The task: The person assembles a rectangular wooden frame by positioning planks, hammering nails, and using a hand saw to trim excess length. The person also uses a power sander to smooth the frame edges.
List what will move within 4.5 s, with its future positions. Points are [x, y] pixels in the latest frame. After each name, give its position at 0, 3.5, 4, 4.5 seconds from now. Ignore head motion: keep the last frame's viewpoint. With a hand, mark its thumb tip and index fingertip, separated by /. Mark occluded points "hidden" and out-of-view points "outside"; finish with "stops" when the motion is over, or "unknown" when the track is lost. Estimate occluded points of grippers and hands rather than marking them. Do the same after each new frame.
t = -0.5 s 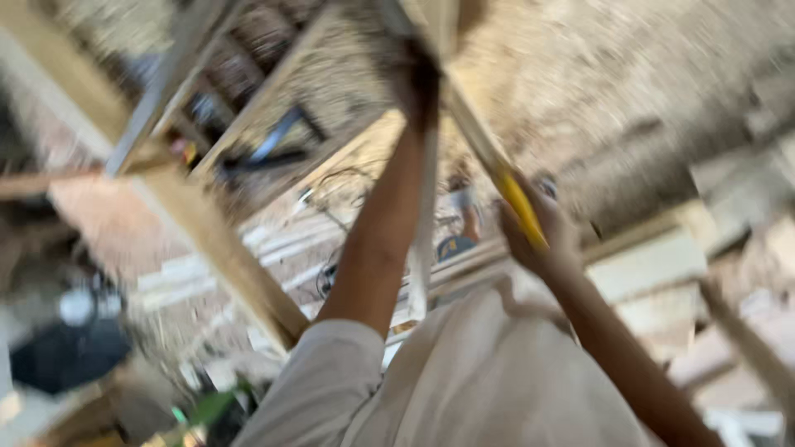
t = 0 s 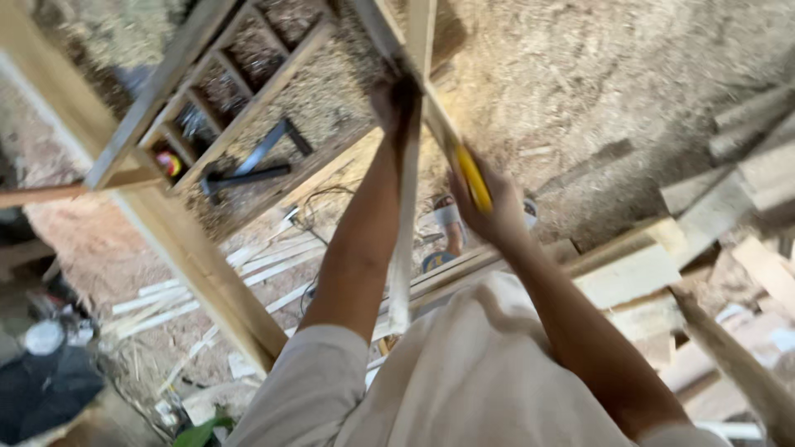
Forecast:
hand saw with yellow handle: [437, 120] [472, 187] [473, 116] [598, 219]
right hand: [456, 176]/[467, 145] [504, 285]/[510, 248] [466, 178]/[483, 146] [618, 278]/[619, 265]

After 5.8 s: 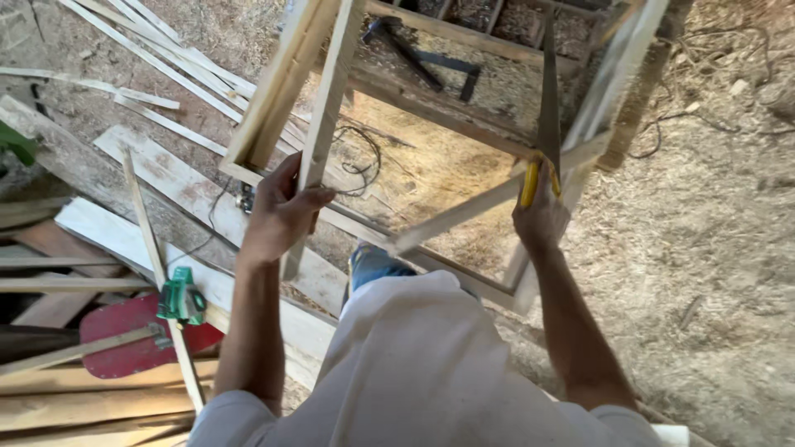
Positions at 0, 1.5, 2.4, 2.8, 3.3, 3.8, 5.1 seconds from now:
hand saw with yellow handle: [548, 118] [445, 199] stops
long pale wooden strip: [327, 118] [325, 147] [323, 114] [331, 155] [336, 185] [329, 172] [330, 120]
left hand: [329, 190]/[328, 170] [360, 203]/[324, 191] [354, 222]/[356, 226] [347, 233]/[335, 232] [267, 89]/[270, 99] [326, 95]/[338, 107] [286, 73]/[295, 54]
right hand: [523, 186]/[547, 156] [360, 220]/[372, 216] [364, 241]/[366, 246] [359, 242]/[361, 242] [356, 248]/[357, 251] [340, 244]/[341, 254] [365, 160]/[376, 155]

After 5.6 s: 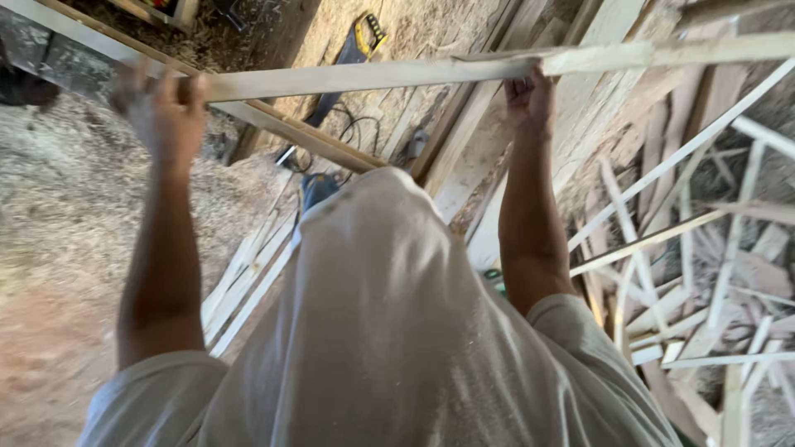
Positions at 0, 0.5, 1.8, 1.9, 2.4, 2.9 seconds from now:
long pale wooden strip: [478, 68] [425, 74] [419, 80] [423, 78] [429, 80] [385, 106]
left hand: [203, 83]/[174, 65] [185, 81]/[189, 84] [207, 100]/[216, 105] [210, 101]/[216, 105] [215, 112]/[220, 116] [210, 129]/[214, 133]
right hand: [539, 42]/[535, 34] [528, 45]/[519, 41] [369, 113]/[370, 79] [371, 104]/[367, 74] [316, 46]/[315, 24] [277, 28]/[277, 10]

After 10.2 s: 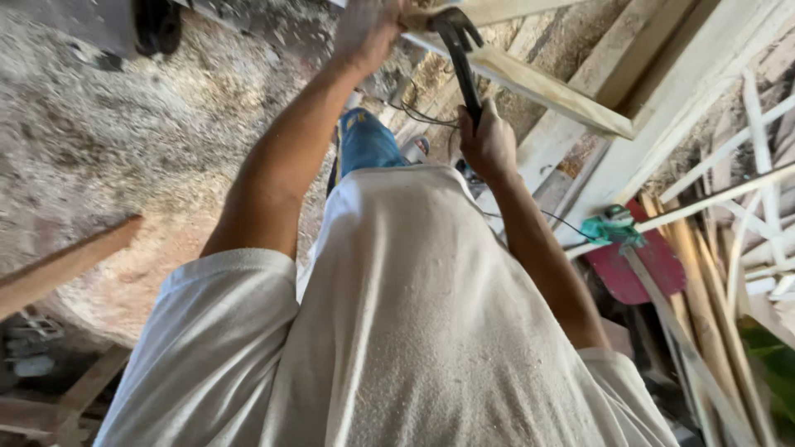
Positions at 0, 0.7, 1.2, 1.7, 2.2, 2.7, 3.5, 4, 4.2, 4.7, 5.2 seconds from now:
dark claw hammer: [463, 68] [458, 117] [452, 126] [464, 90] [459, 89] [468, 67] [444, 75] [463, 79] [444, 82] outside hidden
right hand: [461, 111]/[478, 114] [431, 138]/[441, 147] [417, 145]/[425, 154] [441, 107]/[439, 116] [436, 114]/[437, 122] [438, 110]/[441, 118] [431, 111]/[439, 120] [432, 109]/[440, 125] [425, 99]/[436, 110] [446, 57]/[441, 57] [417, 208]/[410, 213]

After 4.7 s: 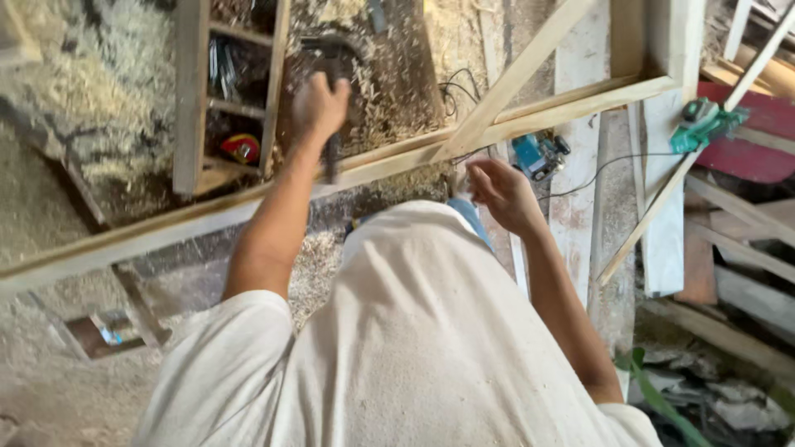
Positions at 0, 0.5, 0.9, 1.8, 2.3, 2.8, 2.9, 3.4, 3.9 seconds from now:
hand saw with yellow handle: hidden [421, 71] [421, 71] [421, 71] [421, 71] [430, 138] [447, 136] [549, 230] [535, 197]
metal try square: [376, 16] [376, 16] [442, 38] [513, 252] [502, 254] [490, 243] [489, 243] [589, 254] [617, 195]
left hand: [346, 74]/[327, 70] [395, 16]/[375, 12] [440, 42]/[441, 34] [468, 171]/[465, 179] [417, 121]/[410, 123] [443, 130]/[438, 129] [451, 141]/[452, 141] [500, 274]/[487, 271] [419, 259]/[415, 252]
right hand: [475, 173]/[468, 171] [513, 263]/[509, 270] [514, 237]/[505, 240] [515, 251]/[506, 256] [511, 250]/[504, 260] [497, 244]/[488, 255] [492, 244]/[483, 253] [602, 243]/[580, 228] [634, 172]/[606, 171]

